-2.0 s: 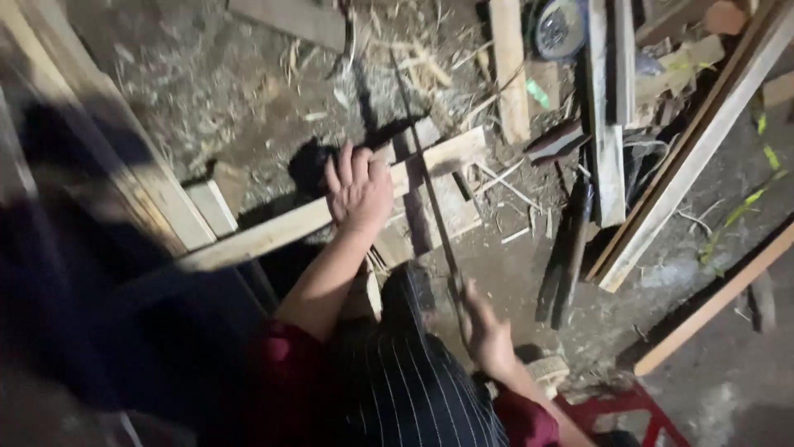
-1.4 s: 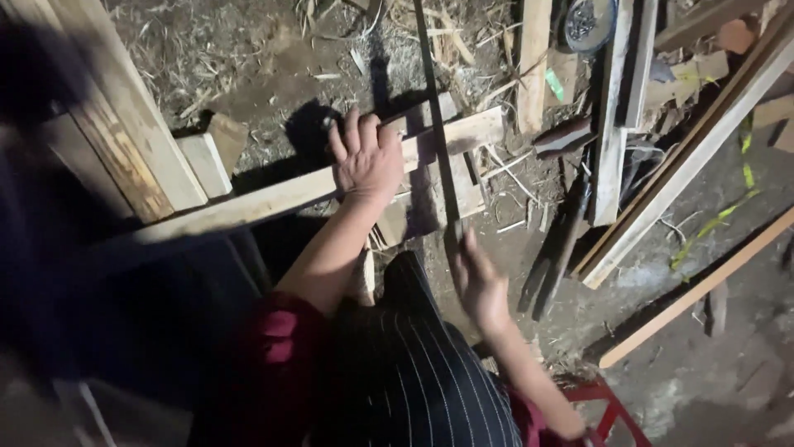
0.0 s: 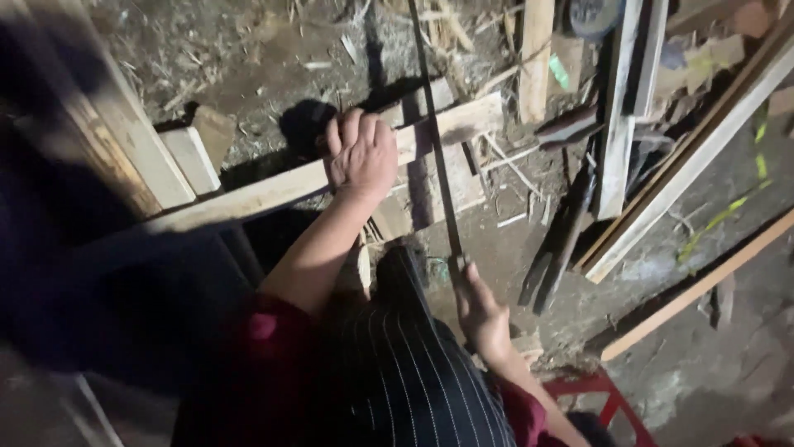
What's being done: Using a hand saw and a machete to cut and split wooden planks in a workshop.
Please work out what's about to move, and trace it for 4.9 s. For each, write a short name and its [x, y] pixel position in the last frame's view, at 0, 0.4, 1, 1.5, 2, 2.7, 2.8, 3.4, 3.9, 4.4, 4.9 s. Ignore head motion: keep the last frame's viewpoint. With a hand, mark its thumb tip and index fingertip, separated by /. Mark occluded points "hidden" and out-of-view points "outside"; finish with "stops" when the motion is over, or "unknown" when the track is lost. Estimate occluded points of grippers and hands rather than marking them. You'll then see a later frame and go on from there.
hand saw: [443, 180] [449, 153] [477, 190] [465, 203] [451, 201] [454, 200] [454, 200] [441, 199] [441, 212] [442, 199] [441, 158]
long pale wooden plank: [283, 189] [265, 172] [265, 172] [259, 163] [267, 165] [269, 170] [269, 170] [278, 170] [303, 172] [300, 170] [311, 171]
left hand: [385, 133]/[381, 140] [391, 140]/[381, 144] [399, 147]/[391, 151] [403, 122]/[390, 127] [404, 120]/[389, 123] [397, 118]/[388, 119] [396, 118]/[386, 122] [399, 124]/[389, 135] [399, 113]/[388, 128] stops
right hand: [456, 283]/[465, 261] [453, 257]/[463, 230] [500, 317]/[519, 280] [472, 317]/[489, 287] [462, 321]/[473, 293] [462, 314]/[473, 289] [462, 315]/[472, 291] [447, 315]/[461, 287] [450, 319]/[456, 290] [461, 306]/[467, 278] [465, 270]/[468, 239]

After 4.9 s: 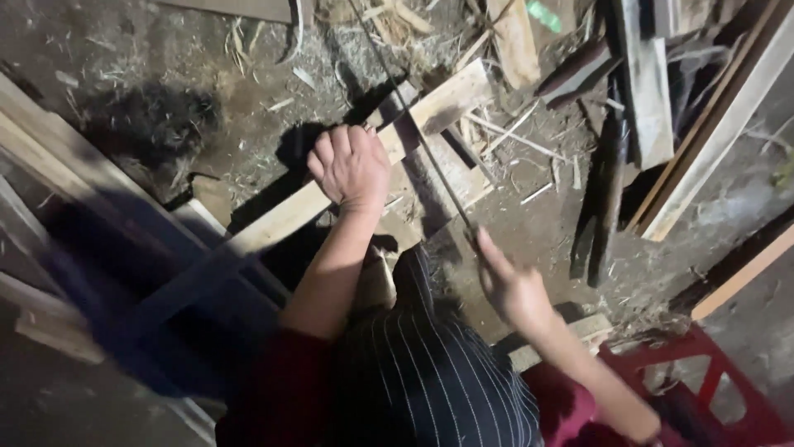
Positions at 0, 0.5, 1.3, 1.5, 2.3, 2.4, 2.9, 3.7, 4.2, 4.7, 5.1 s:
hand saw: [429, 155] [415, 126] [421, 127] [414, 113] [412, 117] [417, 131] [438, 163] [414, 118] [425, 134] [428, 141] [404, 112]
right hand: [482, 265]/[474, 236] [465, 235]/[459, 207] [477, 248]/[463, 215] [475, 237]/[459, 208] [478, 235]/[458, 205] [483, 253]/[467, 217] [491, 280]/[485, 244] [477, 240]/[464, 205] [490, 254]/[474, 218] [494, 266]/[479, 233] [466, 232]/[457, 198]

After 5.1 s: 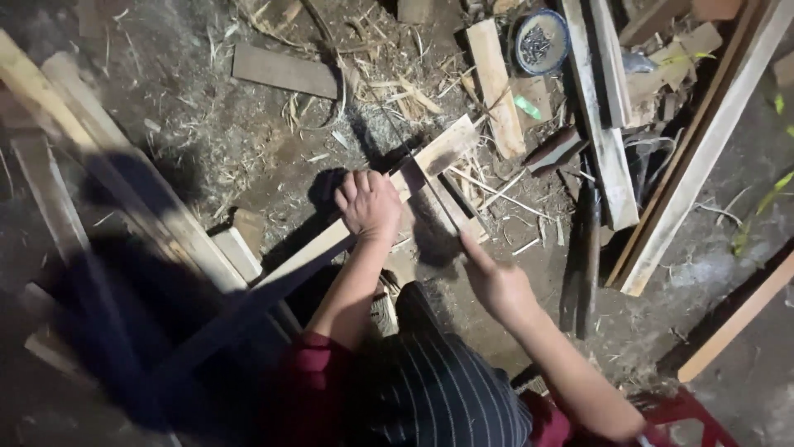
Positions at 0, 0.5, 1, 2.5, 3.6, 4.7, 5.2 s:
hand saw: [416, 165] [428, 177] [429, 182] [439, 200] [417, 162] [429, 181] [432, 195]
right hand: [464, 267]/[457, 235] [479, 280]/[465, 244] [477, 286]/[465, 249] [488, 297]/[473, 261] [468, 277]/[454, 243] [483, 285]/[472, 251] [479, 274]/[463, 239]

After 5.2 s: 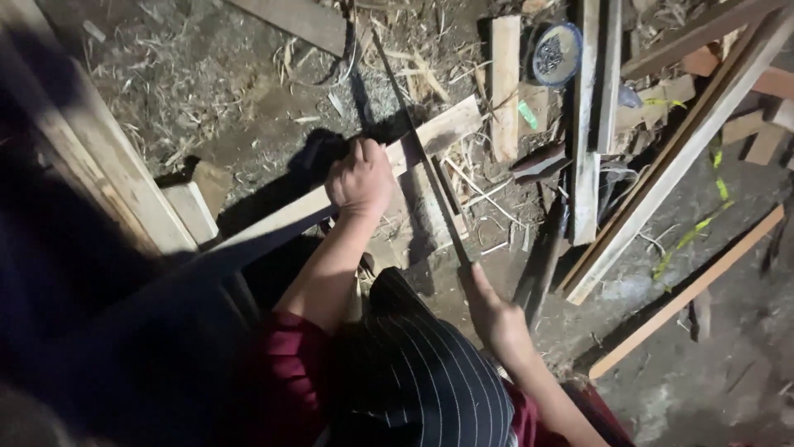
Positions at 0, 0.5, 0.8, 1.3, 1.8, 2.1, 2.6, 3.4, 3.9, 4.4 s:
hand saw: [434, 184] [435, 180] [426, 160] [423, 167] [428, 168] [414, 127] [412, 128] [431, 178] [436, 184] [430, 173]
right hand: [466, 271]/[460, 235] [457, 235]/[442, 207] [462, 271]/[452, 243] [458, 243]/[454, 209] [476, 280]/[445, 251] [442, 230]/[442, 192] [438, 226]/[437, 186] [473, 287]/[459, 258] [474, 294]/[463, 264] [472, 281]/[453, 249]

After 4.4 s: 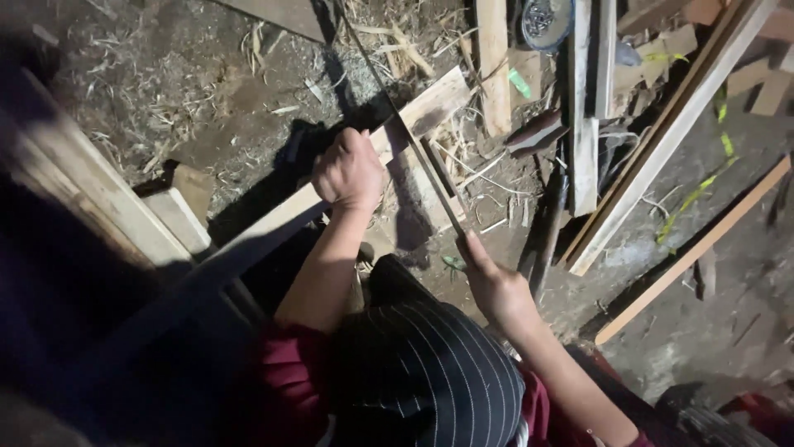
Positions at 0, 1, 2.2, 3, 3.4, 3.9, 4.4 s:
hand saw: [422, 159] [427, 169] [448, 242] [516, 192] [628, 279] stops
long pale wooden plank: [279, 221] [279, 240] [241, 264] [313, 238] [392, 281] [415, 315] [385, 379]
left hand: [367, 131]/[354, 148] [352, 180]/[322, 153] [201, 276]/[202, 285] [270, 280]/[238, 261] [314, 286]/[285, 274] [336, 306]/[295, 291] [326, 347]/[291, 317]
right hand: [474, 267]/[452, 237] [468, 278]/[472, 243] [531, 363]/[533, 308] [529, 231]/[541, 205] [717, 243]/[655, 184] outside/[716, 295] outside/[700, 275]

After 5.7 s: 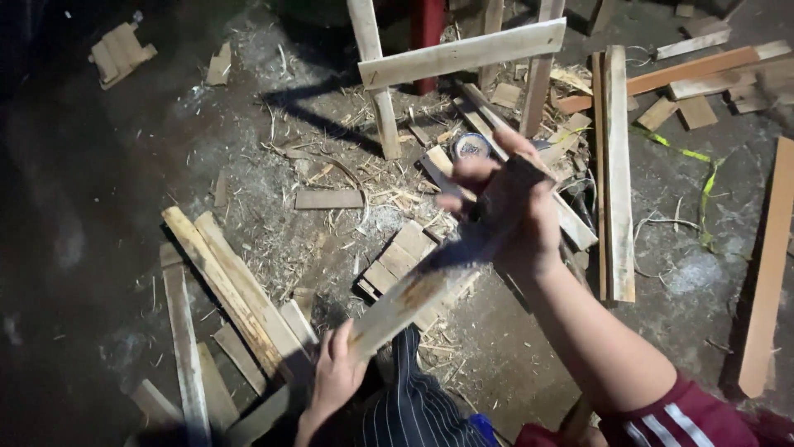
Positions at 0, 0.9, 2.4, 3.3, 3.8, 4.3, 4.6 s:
hand saw: [437, 176] [437, 176] [437, 176] [437, 176] [489, 182] [481, 161] [477, 166]
long pale wooden plank: [378, 323] [388, 349] [351, 308] [348, 330] [340, 336] [336, 344] [332, 345]
short wooden offcut: [511, 192] [442, 256] [452, 194] [399, 178] stops
left hand: [368, 354]/[349, 322] [373, 340]/[385, 323] [345, 337]/[319, 287] [358, 342]/[349, 328] [344, 348]/[329, 357] [361, 340]/[347, 333] [352, 341]/[339, 333]
right hand: [532, 192]/[495, 135] [427, 279]/[413, 255] [494, 184]/[500, 165] [526, 302]/[533, 296] [533, 307]/[529, 298] [530, 303]/[540, 292] [517, 304]/[525, 290]

